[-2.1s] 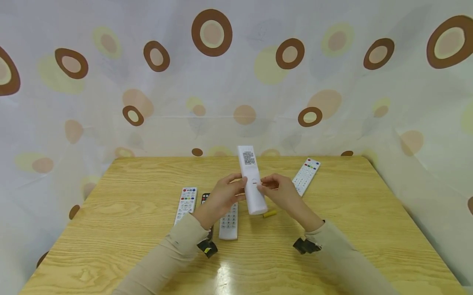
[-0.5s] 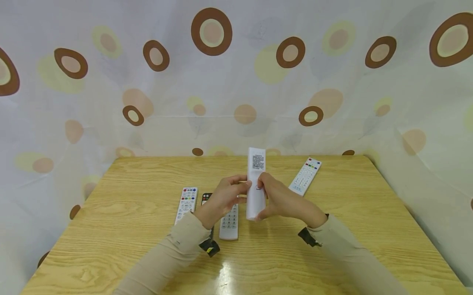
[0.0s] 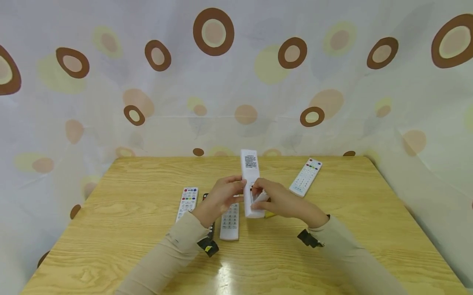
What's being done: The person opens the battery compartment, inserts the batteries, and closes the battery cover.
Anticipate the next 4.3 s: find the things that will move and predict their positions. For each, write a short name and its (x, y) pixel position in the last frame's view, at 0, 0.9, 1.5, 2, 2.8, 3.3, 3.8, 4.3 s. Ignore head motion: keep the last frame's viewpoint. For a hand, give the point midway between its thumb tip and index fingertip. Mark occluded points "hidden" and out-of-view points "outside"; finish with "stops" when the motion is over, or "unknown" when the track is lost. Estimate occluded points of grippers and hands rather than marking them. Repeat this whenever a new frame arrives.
white remote control: (252, 183) (241, 185) stops
white battery cover: (259, 197) (288, 200) (295, 205) (298, 209) (302, 212) stops
black battery: hidden (256, 198) (256, 198) (256, 198) hidden hidden hidden (264, 188)
left hand: (252, 177) (240, 180) stops
right hand: (259, 199) (290, 201) (300, 206) (304, 207) (253, 199) (258, 201) (267, 200) (267, 187)

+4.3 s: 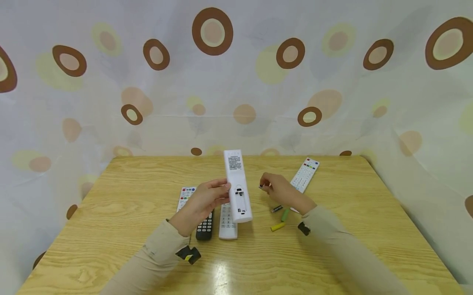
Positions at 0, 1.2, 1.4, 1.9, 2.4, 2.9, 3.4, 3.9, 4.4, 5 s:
black battery: (262, 187) (254, 181) (253, 183) (251, 187) (247, 193) (246, 205) stops
right hand: (266, 186) (262, 180) (262, 181) (263, 182) (255, 189) (250, 195) (247, 205) (247, 209) (251, 205) (280, 221)

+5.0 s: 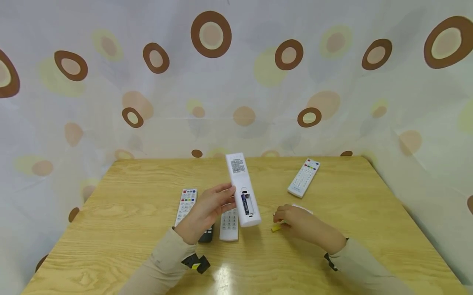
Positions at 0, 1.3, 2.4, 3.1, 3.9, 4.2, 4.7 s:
yellow battery: (276, 228) (275, 204) (270, 198) (260, 207) (257, 208) stops
right hand: (281, 222) (277, 203) (274, 196) (266, 209) (263, 213) (265, 207) (265, 207)

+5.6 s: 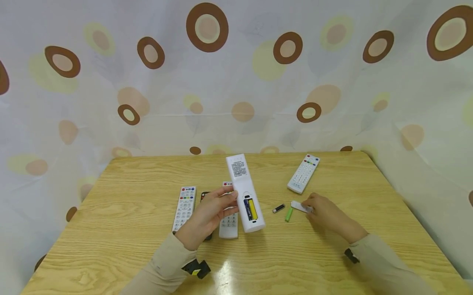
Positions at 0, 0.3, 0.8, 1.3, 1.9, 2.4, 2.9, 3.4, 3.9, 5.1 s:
white battery cover: (301, 206) (300, 204) (297, 199) (278, 193) (264, 201) (257, 208) (258, 212) (257, 211) (258, 211) hidden
right hand: (307, 208) (307, 206) (303, 199) (289, 189) (269, 188) (261, 194) (260, 199) (264, 194) (264, 198) (258, 190)

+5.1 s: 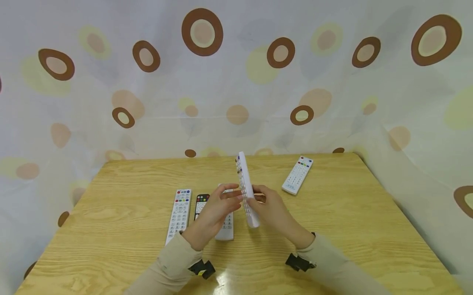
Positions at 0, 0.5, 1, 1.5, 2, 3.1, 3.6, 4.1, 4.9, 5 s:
white remote control: (248, 189) (250, 189) (250, 199) (252, 204) (251, 206) stops
left hand: (246, 189) (246, 192) (247, 200) (250, 204) (251, 209) (253, 209) (270, 190) (298, 178) (300, 183) (300, 183)
right hand: (253, 191) (258, 187) (260, 197) (263, 204) (260, 209) (262, 212) (279, 211) (291, 218) (297, 223) (297, 223)

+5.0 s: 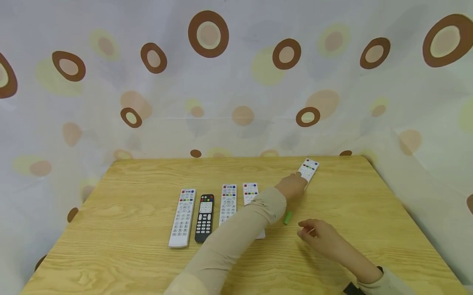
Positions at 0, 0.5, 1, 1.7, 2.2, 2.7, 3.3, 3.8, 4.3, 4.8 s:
white remote control: (303, 176) (298, 179) (296, 181) (293, 181) (288, 179) (282, 169) (272, 176) (260, 186) (257, 192) (255, 193)
left hand: (305, 185) (303, 185) (299, 182) (296, 185) (292, 181) (286, 173) (273, 178) (260, 186) (257, 192) (256, 194)
right hand: (301, 226) (301, 226) (302, 226) (302, 226) (301, 225) (298, 221) (297, 218) (297, 204) (271, 199) (264, 210)

